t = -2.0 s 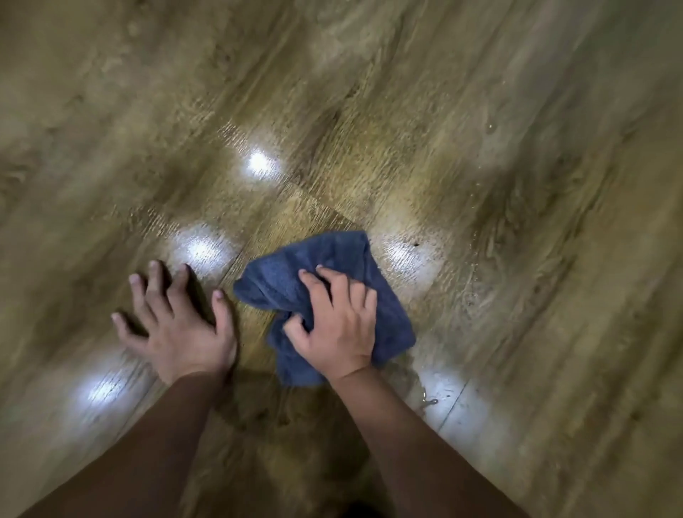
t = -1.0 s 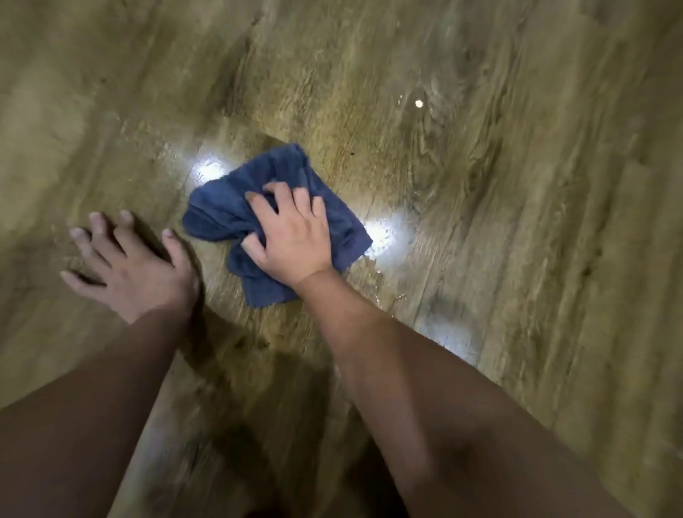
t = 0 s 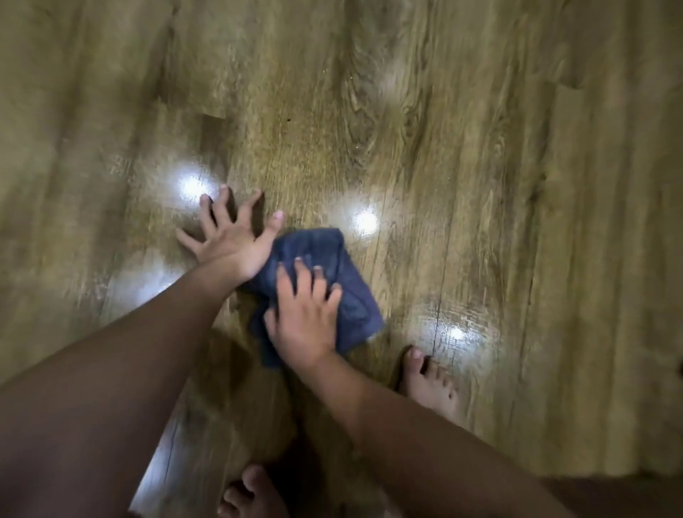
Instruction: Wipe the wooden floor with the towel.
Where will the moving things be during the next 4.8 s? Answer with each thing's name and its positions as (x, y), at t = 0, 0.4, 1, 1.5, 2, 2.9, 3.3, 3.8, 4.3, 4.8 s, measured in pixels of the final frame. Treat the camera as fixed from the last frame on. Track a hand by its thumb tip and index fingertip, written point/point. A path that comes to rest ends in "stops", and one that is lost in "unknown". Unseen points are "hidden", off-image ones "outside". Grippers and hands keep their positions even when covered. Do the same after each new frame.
blue towel: (315, 294) (384, 279) (486, 271) (321, 302) (490, 262) (373, 246) (508, 260) (236, 302) (435, 185) (362, 286)
left hand: (280, 211)/(259, 195) (319, 209)/(306, 190) (324, 215)/(309, 193) (313, 198)/(298, 196) (262, 204)/(256, 185) (269, 184)/(250, 176) (293, 186)/(281, 179) (246, 169)/(242, 187) (265, 203)/(251, 187) (333, 208)/(330, 188)
right hand: (272, 313)/(285, 269) (363, 288)/(371, 255) (465, 261)/(492, 256) (301, 321)/(297, 283) (482, 251)/(506, 251) (355, 254)/(361, 223) (508, 248)/(536, 248) (212, 344)/(205, 303) (421, 183)/(438, 158) (342, 309)/(343, 277)

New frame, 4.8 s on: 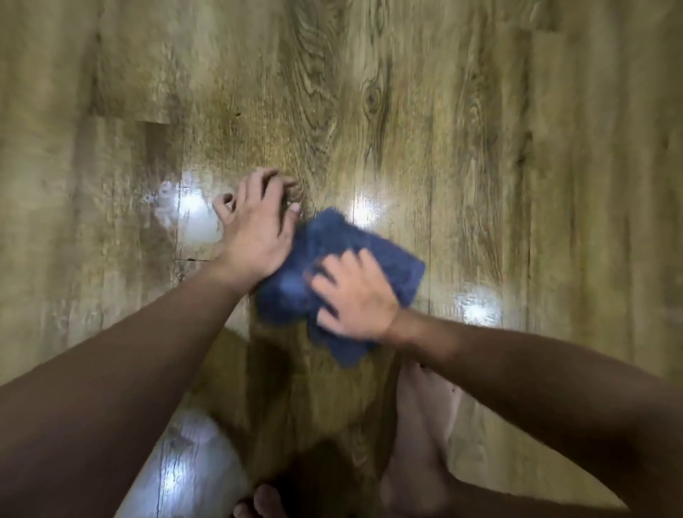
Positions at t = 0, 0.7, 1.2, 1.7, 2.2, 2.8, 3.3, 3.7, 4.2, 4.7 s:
blue towel: (341, 283) (454, 200) (307, 284) (252, 199) (183, 219) (188, 339) (162, 156) (192, 314) (279, 127) (296, 272)
left hand: (295, 203)/(291, 182) (305, 218)/(287, 180) (165, 214)/(141, 190) (87, 247)/(47, 241) outside/(21, 252) outside (7, 313)/(18, 259) (48, 229)/(45, 236) (113, 209)/(69, 223) (239, 176)/(226, 190)
right hand: (322, 310)/(319, 276) (439, 195)/(461, 175) (290, 309)/(280, 281) (221, 220)/(224, 186) (157, 239)/(143, 205) (172, 384)/(151, 360) (124, 152)/(129, 125) (171, 349)/(153, 324) (258, 123)/(267, 95) (281, 260)/(285, 246)

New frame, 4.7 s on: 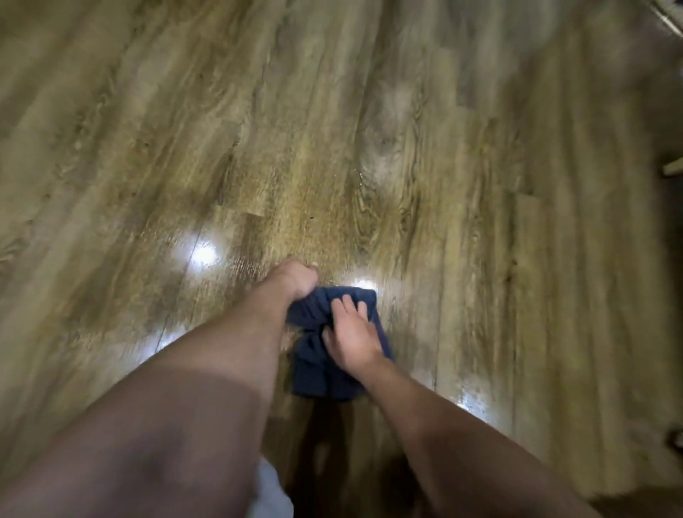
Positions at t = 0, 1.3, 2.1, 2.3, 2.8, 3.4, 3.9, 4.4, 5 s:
blue towel: (338, 340) (372, 256) (377, 175) (374, 170) (395, 197) (342, 197) (380, 141) (355, 171) (337, 112)
left hand: (313, 264)/(296, 270) (349, 224)/(334, 225) (315, 217)/(271, 189) (309, 213)/(270, 191) (307, 151)/(262, 129) (283, 151)/(260, 139) (289, 152)/(260, 132) (279, 131)/(258, 143) (290, 156)/(261, 134)
right hand: (329, 328)/(333, 318) (407, 228)/(419, 216) (333, 182)/(344, 145) (326, 179)/(340, 144) (360, 203)/(389, 167) (316, 229)/(314, 183) (346, 135)/(365, 109) (329, 191)/(328, 157) (302, 120)/(311, 86)

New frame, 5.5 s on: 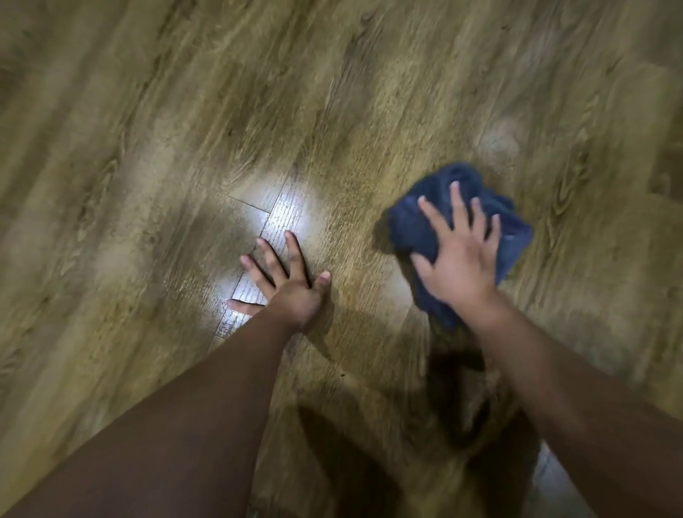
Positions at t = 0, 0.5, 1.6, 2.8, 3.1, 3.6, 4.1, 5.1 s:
blue towel: (457, 240) (370, 202) (404, 290) (322, 280) (330, 137) (306, 317) (245, 288) (229, 299)
left hand: (330, 267)/(291, 230) (331, 267)/(292, 231) (332, 267)/(297, 231) (236, 251)/(213, 231) (238, 257)/(208, 231) (204, 267)/(191, 237) (157, 255)/(143, 242) (111, 295)/(109, 277)
right hand: (413, 256)/(425, 199) (332, 233)/(326, 177) (365, 323)/(363, 266) (296, 313)/(274, 260) (287, 153)/(289, 107) (271, 359)/(263, 301) (235, 324)/(196, 284) (212, 332)/(183, 294)

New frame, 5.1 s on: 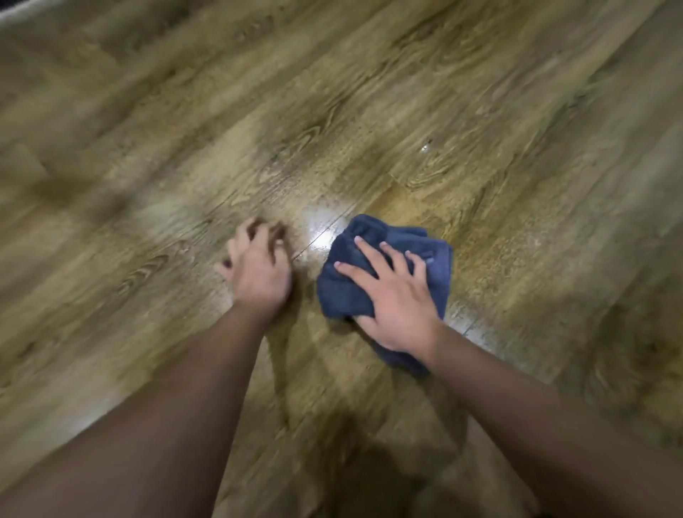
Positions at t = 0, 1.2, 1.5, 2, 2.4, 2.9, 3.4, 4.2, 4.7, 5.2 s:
blue towel: (386, 286) (387, 176) (272, 252) (334, 225) (541, 232) (580, 290) (482, 153) (554, 187) (624, 361) outside
left hand: (280, 238)/(277, 222) (203, 316)/(190, 302) (205, 317)/(187, 294) (230, 313)/(228, 285) (405, 238)/(390, 202) (397, 249)/(335, 179) (392, 253)/(336, 181) (390, 251)/(342, 180) (636, 298)/(608, 277) (653, 410)/(666, 369)
right hand: (355, 312)/(343, 264) (346, 183)/(357, 145) (237, 293)/(226, 244) (297, 245)/(293, 198) (496, 228)/(516, 189) (535, 279)/(554, 239) (429, 148)/(457, 116) (511, 194)/(530, 154) (567, 365)/(592, 315) outside

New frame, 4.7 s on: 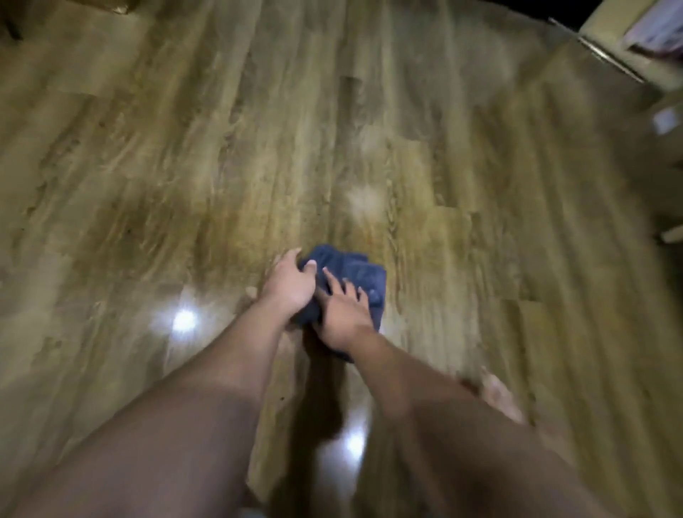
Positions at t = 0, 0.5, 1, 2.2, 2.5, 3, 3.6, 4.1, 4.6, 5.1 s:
blue towel: (341, 296) (459, 274) (425, 382) (568, 402) (572, 391) (595, 336) outside outside (575, 425) outside
left hand: (311, 261)/(300, 254) (378, 309)/(372, 279) (396, 313)/(380, 283) (464, 346)/(451, 306) (462, 346)/(452, 306) (523, 352)/(497, 299) (521, 426)/(535, 382) (496, 378)/(494, 352) (488, 386)/(490, 356) (488, 364)/(486, 350)
right hand: (316, 323)/(311, 281) (429, 279)/(440, 249) (402, 408)/(396, 367) (535, 396)/(558, 364) (538, 381)/(559, 354) (568, 335)/(577, 308) outside/(665, 517) outside (535, 423)/(563, 392) outside

